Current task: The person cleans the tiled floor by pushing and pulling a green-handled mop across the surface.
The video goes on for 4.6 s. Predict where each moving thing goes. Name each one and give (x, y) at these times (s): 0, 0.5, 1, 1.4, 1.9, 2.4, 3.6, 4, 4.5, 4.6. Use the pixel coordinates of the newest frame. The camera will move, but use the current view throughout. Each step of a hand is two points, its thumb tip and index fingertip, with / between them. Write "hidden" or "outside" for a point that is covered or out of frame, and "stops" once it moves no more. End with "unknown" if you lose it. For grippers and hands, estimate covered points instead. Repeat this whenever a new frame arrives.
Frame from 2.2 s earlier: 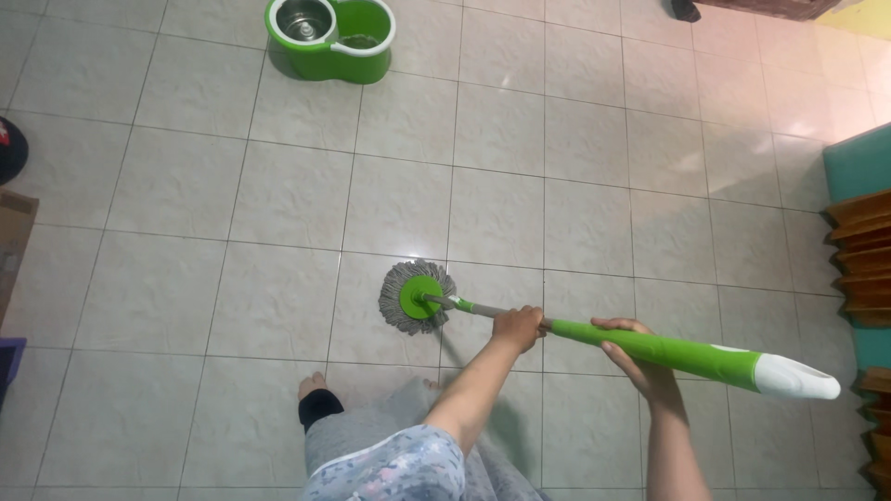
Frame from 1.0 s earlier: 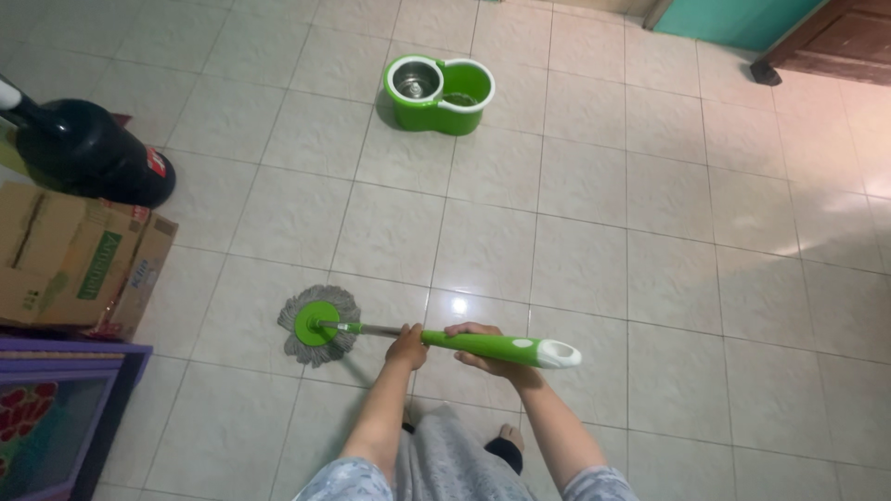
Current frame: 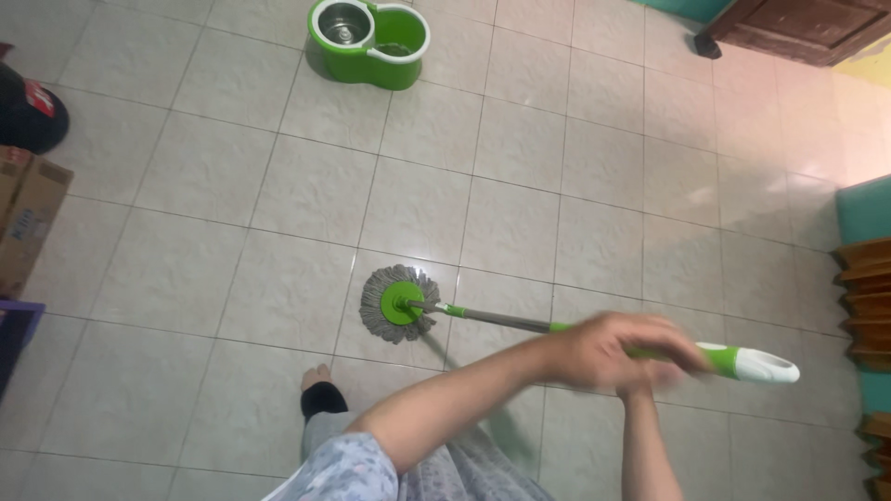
green-handled spin mop: (543, 327) (480, 289) (429, 289) (438, 293) (516, 331) (528, 338) (368, 293) (532, 333) (536, 330) (525, 322)
right hand: (597, 329)/(601, 321) (519, 291)/(521, 281) (470, 295)/(474, 286) (466, 295)/(475, 286) (543, 345)/(548, 334) (552, 354)/(553, 343) (375, 308)/(374, 290) (561, 354)/(557, 335) (560, 343)/(557, 326) (545, 336)/(543, 320)

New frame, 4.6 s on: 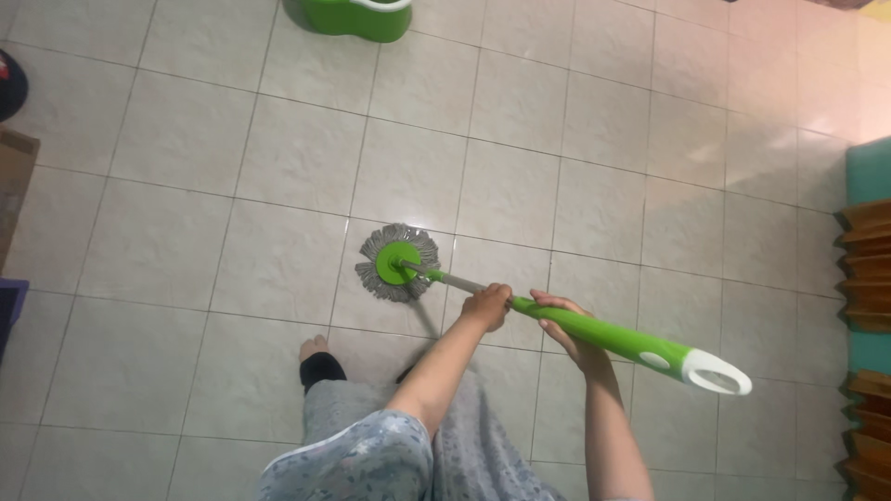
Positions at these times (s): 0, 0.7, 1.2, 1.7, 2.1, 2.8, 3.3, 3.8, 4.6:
green-handled spin mop: (518, 303) (303, 260) (343, 268) (520, 306) (550, 318) (364, 274) (304, 282) (477, 318) (489, 303)
left hand: (504, 309)/(506, 299) (310, 266)/(308, 257) (347, 275)/(347, 263) (512, 308)/(508, 296) (534, 320)/(531, 308) (363, 280)/(358, 270) (304, 291)/(301, 272) (471, 320)/(468, 303) (480, 305)/(478, 295)
right hand: (539, 322)/(536, 304) (304, 274)/(303, 252) (348, 284)/(348, 262) (546, 328)/(545, 306) (574, 343)/(572, 319) (373, 292)/(368, 268) (311, 303)/(305, 276) (503, 350)/(496, 320) (509, 317)/(509, 301)

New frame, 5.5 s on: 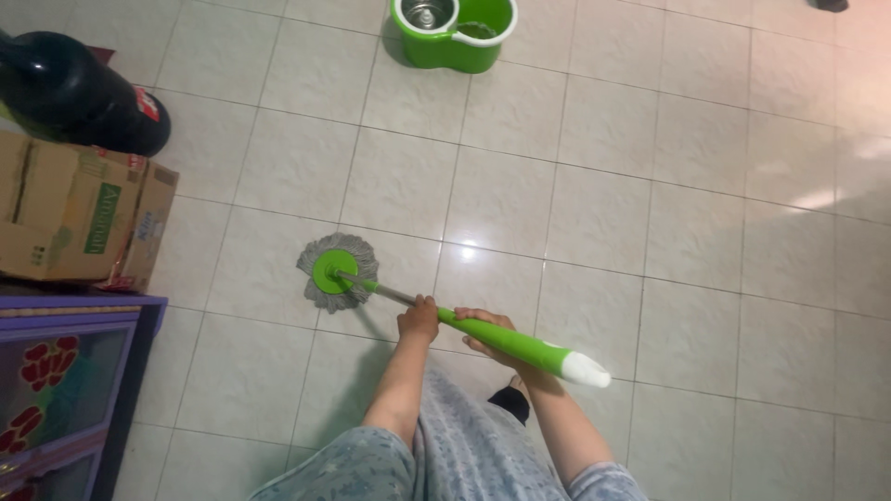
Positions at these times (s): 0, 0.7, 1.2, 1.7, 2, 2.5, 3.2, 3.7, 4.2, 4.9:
green-handled spin mop: (444, 315) (681, 379) (668, 364) (507, 301) (434, 291) (483, 310) (716, 386) (623, 351) (461, 303) (474, 322)
left hand: (437, 318)/(430, 304) (655, 375)/(648, 361) (645, 361)/(640, 350) (498, 307)/(493, 297) (434, 298)/(424, 282) (477, 316)/(469, 300) (689, 386)/(682, 368) (606, 353)/(598, 340) (455, 308)/(451, 296) (466, 326)/(462, 313)
right hand: (466, 339)/(461, 315) (732, 417)/(728, 393) (710, 391)/(709, 373) (532, 320)/(529, 301) (452, 310)/(449, 291) (507, 334)/(502, 310) (765, 423)/(763, 398) (658, 384)/(655, 361) (481, 327)/(474, 306) (499, 349)/(493, 326)

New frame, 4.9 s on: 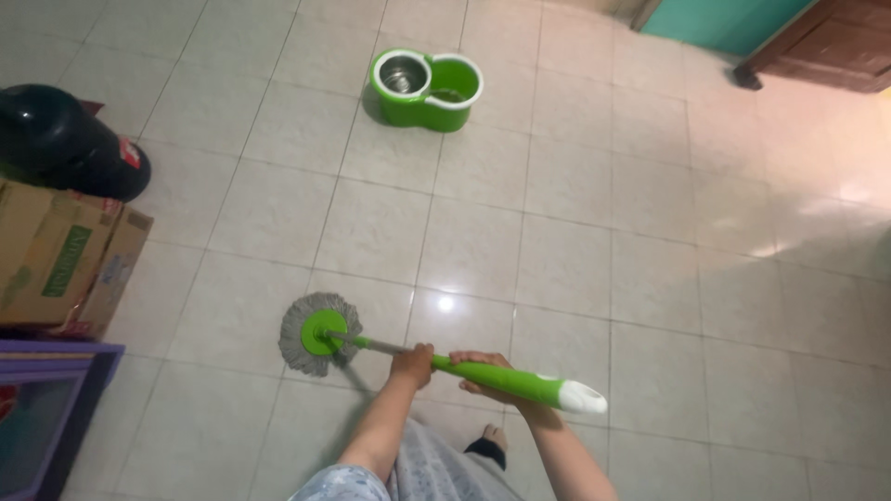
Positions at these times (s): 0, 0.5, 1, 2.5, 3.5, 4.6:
green-handled spin mop: (439, 362) (619, 404) (644, 407) (525, 378) (582, 385) (438, 364)
left hand: (432, 367)/(428, 355) (599, 407)/(595, 394) (623, 409)/(618, 397) (516, 387)/(513, 367) (565, 390)/(561, 379) (433, 373)/(427, 359)
right hand: (461, 386)/(455, 363) (659, 437)/(653, 408) (682, 427)/(679, 409) (558, 407)/(554, 379) (629, 407)/(625, 388) (472, 392)/(468, 369)

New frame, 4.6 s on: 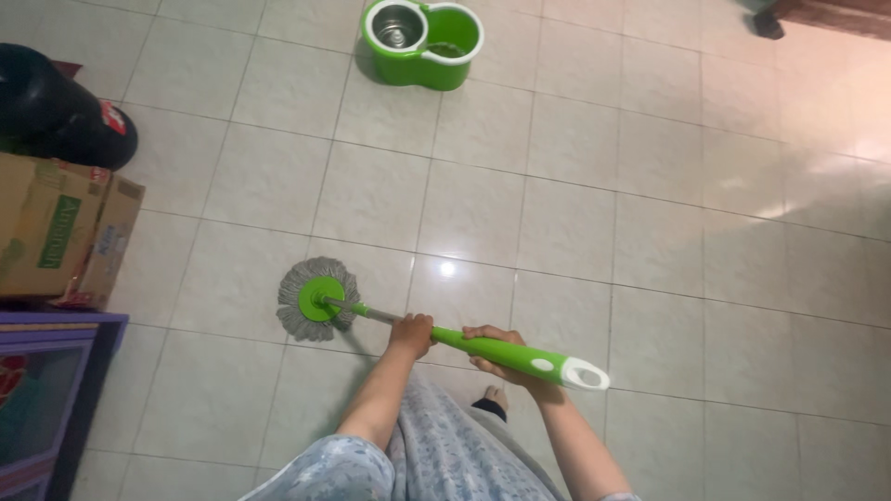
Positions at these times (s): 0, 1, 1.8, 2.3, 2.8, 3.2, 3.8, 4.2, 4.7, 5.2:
green-handled spin mop: (439, 334) (642, 393) (410, 326) (439, 341) (635, 389) (650, 382) (462, 320) (387, 316) (496, 343) (667, 394)
left hand: (433, 342)/(428, 328) (622, 394)/(617, 380) (411, 333)/(404, 317) (433, 346)/(430, 332) (610, 387)/(610, 375) (626, 381)/(625, 371) (458, 327)/(453, 315) (387, 327)/(379, 309) (486, 346)/(483, 330) (646, 396)/(640, 381)
right hand: (472, 362)/(468, 340) (695, 434)/(691, 409) (440, 355)/(430, 330) (474, 373)/(464, 347) (690, 432)/(686, 401) (710, 412)/(714, 398) (498, 337)/(496, 317) (410, 342)/(408, 318) (542, 378)/(539, 352) (741, 444)/(737, 418)

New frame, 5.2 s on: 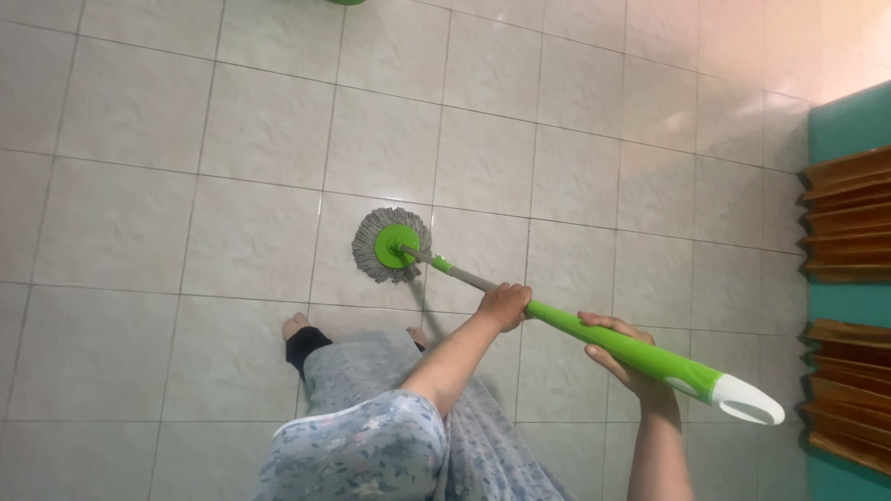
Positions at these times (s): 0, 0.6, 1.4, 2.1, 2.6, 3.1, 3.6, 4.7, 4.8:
green-handled spin mop: (536, 309) (424, 258) (265, 259) (515, 313) (501, 298) (321, 255) (263, 253) (523, 294) (505, 289)
left hand: (527, 314)/(523, 301) (426, 270)/(419, 256) (281, 271)/(272, 253) (507, 321)/(503, 306) (490, 303)/(489, 291) (325, 264)/(321, 251) (268, 263)/(265, 249) (513, 300)/(510, 288) (496, 295)/(493, 283)
right hand: (584, 347)/(583, 323) (455, 279)/(451, 260) (277, 276)/(269, 252) (555, 350)/(554, 325) (541, 326)/(538, 303) (346, 279)/(339, 252) (283, 276)/(275, 250) (563, 322)/(561, 301) (543, 317)/(541, 297)

